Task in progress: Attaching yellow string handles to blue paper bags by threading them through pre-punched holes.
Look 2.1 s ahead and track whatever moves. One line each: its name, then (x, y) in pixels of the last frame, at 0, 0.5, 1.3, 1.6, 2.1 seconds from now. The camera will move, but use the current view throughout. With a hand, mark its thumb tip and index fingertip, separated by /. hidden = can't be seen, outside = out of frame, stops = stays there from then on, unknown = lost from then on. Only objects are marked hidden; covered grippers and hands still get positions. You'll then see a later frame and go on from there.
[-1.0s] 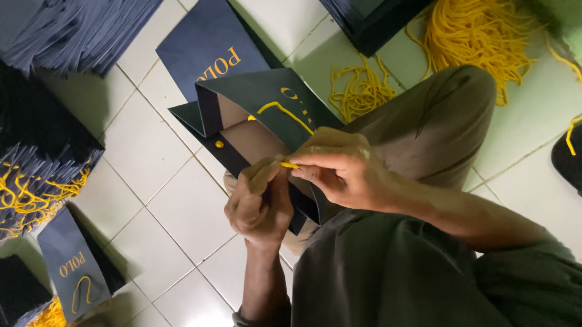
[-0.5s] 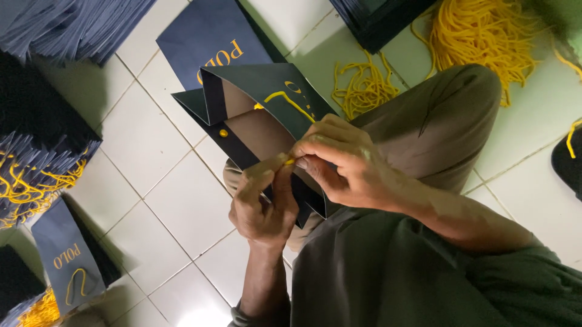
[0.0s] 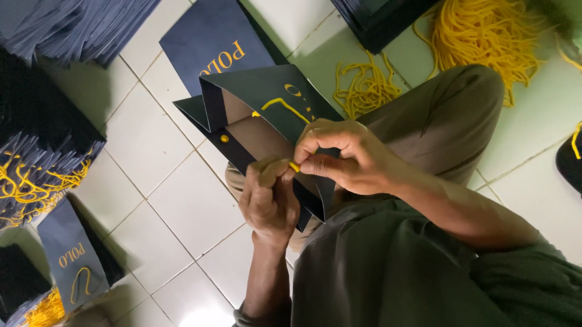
yellow string handle: (294, 166) (294, 171) (304, 174) (304, 183) (305, 187)
left hand: (287, 162)/(288, 166) (294, 172)/(294, 171) (304, 178)/(301, 170) (298, 186)/(295, 189) (292, 190)/(290, 207)
right hand: (298, 165)/(299, 166) (297, 173)/(298, 167) (305, 168)/(314, 175) (308, 174)/(324, 184) (308, 172)/(318, 188)

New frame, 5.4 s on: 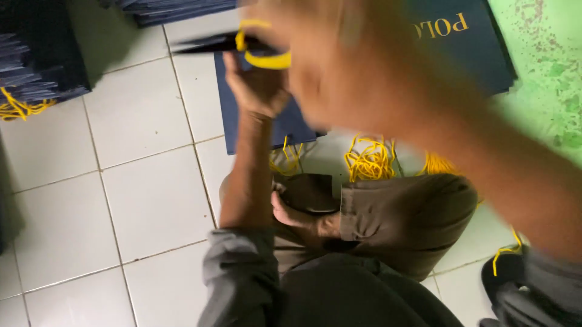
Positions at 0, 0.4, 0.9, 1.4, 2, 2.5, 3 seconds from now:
small stack of blue POLO bags with handles: (273, 95) (268, 83) (269, 86) (266, 88) (269, 91) stops
left hand: (223, 45)/(269, 28) (241, 124)/(229, 126) (245, 143)/(233, 142) (248, 134)/(234, 130) (256, 139)/(237, 139) (249, 138)/(243, 145) (271, 162)/(245, 120)
right hand: (292, 38)/outside (292, 164)/(273, 151) (310, 123)/(325, 110) (307, 113)/(318, 104) (311, 115)/(323, 104) (317, 121)/(329, 114) (323, 122)/(332, 125)

